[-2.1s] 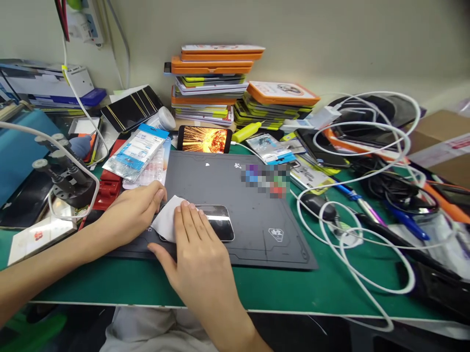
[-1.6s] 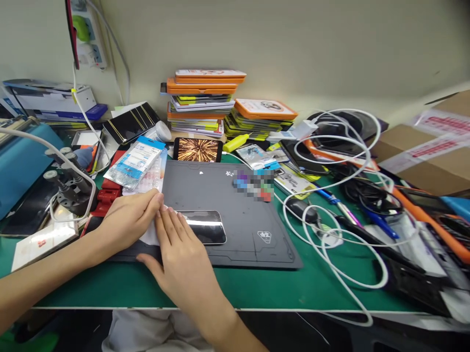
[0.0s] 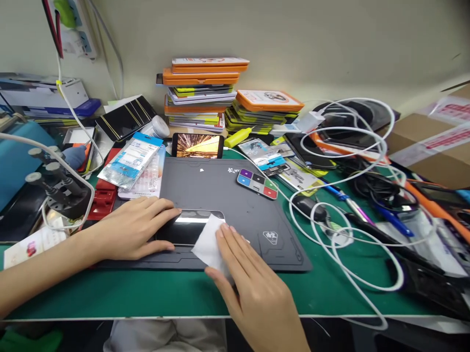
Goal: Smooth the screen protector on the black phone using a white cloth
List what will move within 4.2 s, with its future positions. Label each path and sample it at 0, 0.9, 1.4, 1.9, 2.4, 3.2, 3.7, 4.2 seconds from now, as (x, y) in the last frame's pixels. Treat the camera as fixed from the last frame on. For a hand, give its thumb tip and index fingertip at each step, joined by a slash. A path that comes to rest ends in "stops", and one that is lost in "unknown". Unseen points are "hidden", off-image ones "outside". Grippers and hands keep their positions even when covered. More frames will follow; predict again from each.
white cleaning cloth: (210, 244) (156, 230) (198, 225) (183, 221) (155, 248) (196, 243) (183, 225) (156, 242)
left hand: (174, 246)/(180, 213) (157, 216)/(172, 198) (171, 236)/(178, 217) (154, 209)/(171, 202) (151, 205)/(155, 212) (153, 208)/(157, 212) (153, 200)/(159, 193) (155, 199)/(159, 190)
right hand: (205, 267)/(215, 231) (165, 247)/(163, 217) (194, 247)/(205, 218) (168, 248)/(193, 209) (143, 283)/(161, 236) (190, 266)/(204, 232) (165, 252)/(190, 210) (137, 282)/(164, 230)

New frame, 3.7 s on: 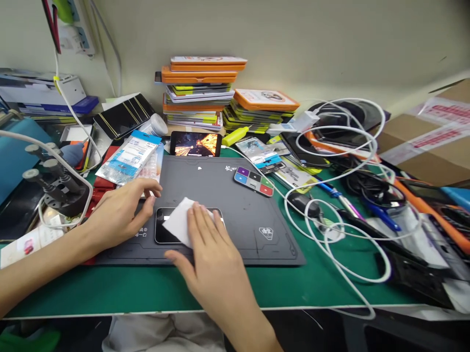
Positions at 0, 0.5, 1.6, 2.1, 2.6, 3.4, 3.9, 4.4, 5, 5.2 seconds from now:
white cleaning cloth: (181, 222) (154, 239) (201, 224) (239, 216) (238, 214) (219, 233) (200, 219) (183, 217) (161, 240) (149, 218)
clear glass screen protector: (166, 226) (166, 226) (166, 226) (166, 226) (196, 222) (188, 202) (144, 163) (141, 140) (141, 148) (140, 145)
left hand: (150, 198)/(157, 191) (153, 197)/(156, 188) (167, 238)/(173, 221) (159, 235)/(173, 219) (159, 230)/(174, 220) (156, 197)/(167, 203) (127, 157)/(145, 162) (127, 156)/(139, 149) stops
right hand: (163, 248)/(187, 207) (135, 278)/(162, 227) (194, 244)/(207, 212) (253, 223)/(238, 208) (239, 225)/(233, 206) (231, 245)/(224, 227) (194, 244)/(206, 211) (166, 251)/(192, 209) (136, 273)/(169, 224) (130, 252)/(157, 211)

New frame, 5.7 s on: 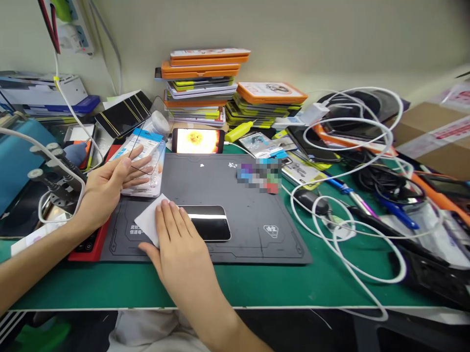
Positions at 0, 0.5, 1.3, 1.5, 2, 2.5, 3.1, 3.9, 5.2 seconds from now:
white cleaning cloth: (151, 220) (173, 230) (207, 224) (250, 231) (284, 222) stops
clear glass screen protector: (140, 150) (136, 152) (144, 165) (156, 178) (194, 216) (196, 222) (196, 224) stops
left hand: (131, 156)/(142, 148) (124, 150)/(139, 146) (140, 162)/(152, 154) (152, 179)/(162, 164) (168, 224)/(181, 193) (159, 236)/(181, 190) (160, 238)/(183, 198) (160, 239)/(184, 205) (163, 240)/(185, 199)
right hand: (138, 246)/(158, 211) (159, 256)/(181, 218) (213, 239)/(211, 216) (265, 239)/(251, 228) (235, 231)/(238, 196) (228, 238)/(233, 201) (229, 235)/(235, 201) (229, 236)/(228, 206) (228, 236)/(226, 206)

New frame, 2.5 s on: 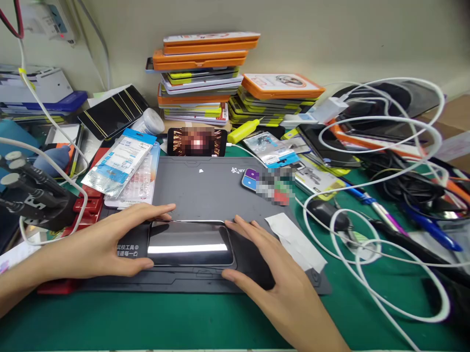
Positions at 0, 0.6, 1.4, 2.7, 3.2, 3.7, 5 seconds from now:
left hand: (147, 261)/(173, 207) (149, 261)/(176, 215) (149, 263)/(177, 222) (152, 263)/(178, 215) (152, 265)/(180, 228) (152, 265)/(180, 223) (156, 264)/(177, 227)
right hand: (228, 262)/(235, 218) (229, 259)/(237, 219) (229, 260)/(229, 224) stops

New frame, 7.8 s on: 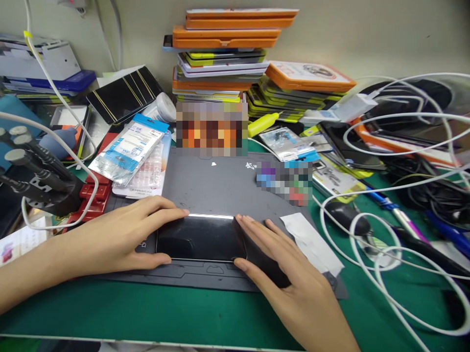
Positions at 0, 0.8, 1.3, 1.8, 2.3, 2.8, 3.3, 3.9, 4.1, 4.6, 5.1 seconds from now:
white cleaning cloth: (312, 243) (312, 243) (303, 236) (296, 246) (243, 244) (233, 237) (223, 224) (185, 236) (166, 237) (189, 237) (211, 239)
left hand: (165, 254)/(187, 216) (168, 256)/(188, 214) (170, 261)/(180, 214) (168, 258)/(177, 214) (169, 258)/(178, 213) (170, 258)/(178, 214) (155, 211)/(177, 196) (144, 212)/(173, 195) (145, 210)/(172, 194) (143, 213)/(173, 196) (146, 213)/(174, 199)
right hand: (242, 256)/(241, 220) (240, 254)/(240, 220) (298, 246)/(294, 226) (290, 254)/(284, 247) (218, 268)/(230, 221) (235, 265)/(239, 222) (195, 261)/(214, 218) (143, 283)/(171, 234) (131, 284)/(159, 235) (143, 281)/(176, 237) (188, 268)/(204, 237)

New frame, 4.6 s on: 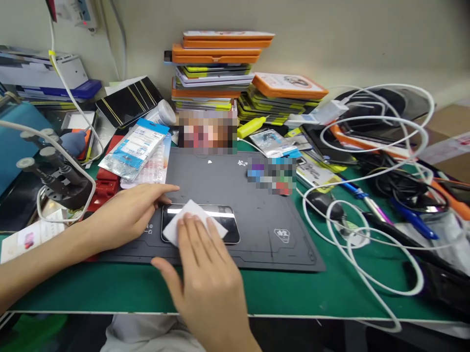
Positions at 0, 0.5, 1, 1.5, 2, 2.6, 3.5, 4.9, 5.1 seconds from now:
white cleaning cloth: (191, 222) (210, 224) (225, 226) (210, 231) (176, 231) (182, 232) (175, 211) (217, 212) (225, 235)
left hand: (150, 204)/(176, 189) (152, 204)/(177, 191) (152, 207)/(178, 194) (152, 206)/(179, 195) (148, 206)/(178, 191) (149, 206)/(178, 193) (149, 189)/(158, 186) (160, 200)/(145, 215) (163, 200)/(146, 217)
right hand: (153, 259)/(180, 223) (191, 249)/(204, 222) (217, 249)/(220, 224) (206, 256)/(206, 232) (153, 262)/(163, 232) (161, 259)/(171, 233) (130, 248)/(163, 206) (200, 242)/(213, 206) (205, 275)/(216, 233)

